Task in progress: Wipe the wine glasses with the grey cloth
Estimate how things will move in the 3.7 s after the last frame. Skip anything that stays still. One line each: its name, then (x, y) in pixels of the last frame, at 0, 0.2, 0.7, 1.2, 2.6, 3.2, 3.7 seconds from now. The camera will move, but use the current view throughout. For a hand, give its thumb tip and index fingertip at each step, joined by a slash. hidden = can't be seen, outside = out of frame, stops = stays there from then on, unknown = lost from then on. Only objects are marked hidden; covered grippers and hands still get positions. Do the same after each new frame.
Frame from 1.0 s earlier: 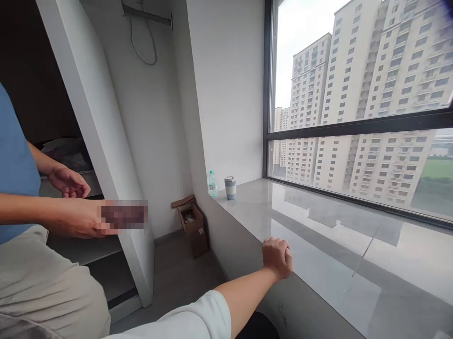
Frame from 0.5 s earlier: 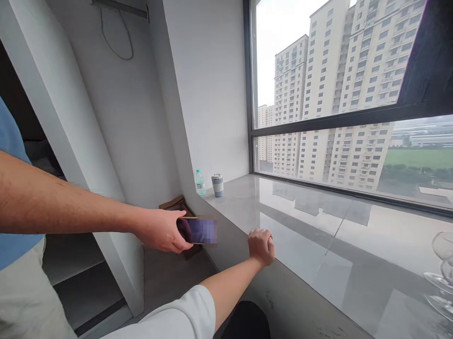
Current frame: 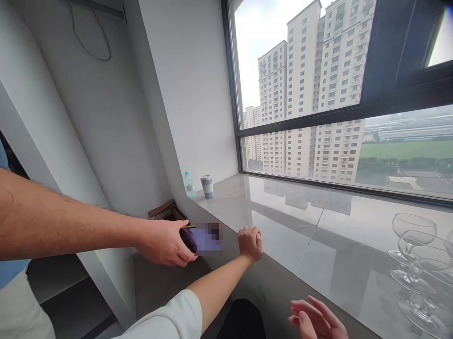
smartphone: (200, 238) (200, 238) (201, 234) (209, 273) (201, 316) stops
left hand: (166, 216)/(176, 218) (172, 215)/(182, 216) (181, 218)/(191, 227) (198, 248)/(209, 254) (202, 275)/(212, 282) stops
right hand: (282, 270)/(286, 260) (231, 242)/(240, 221) (225, 226)/(220, 218) (224, 243)/(221, 247) (194, 332)/(199, 317) outside/(197, 320) outside/(197, 319)

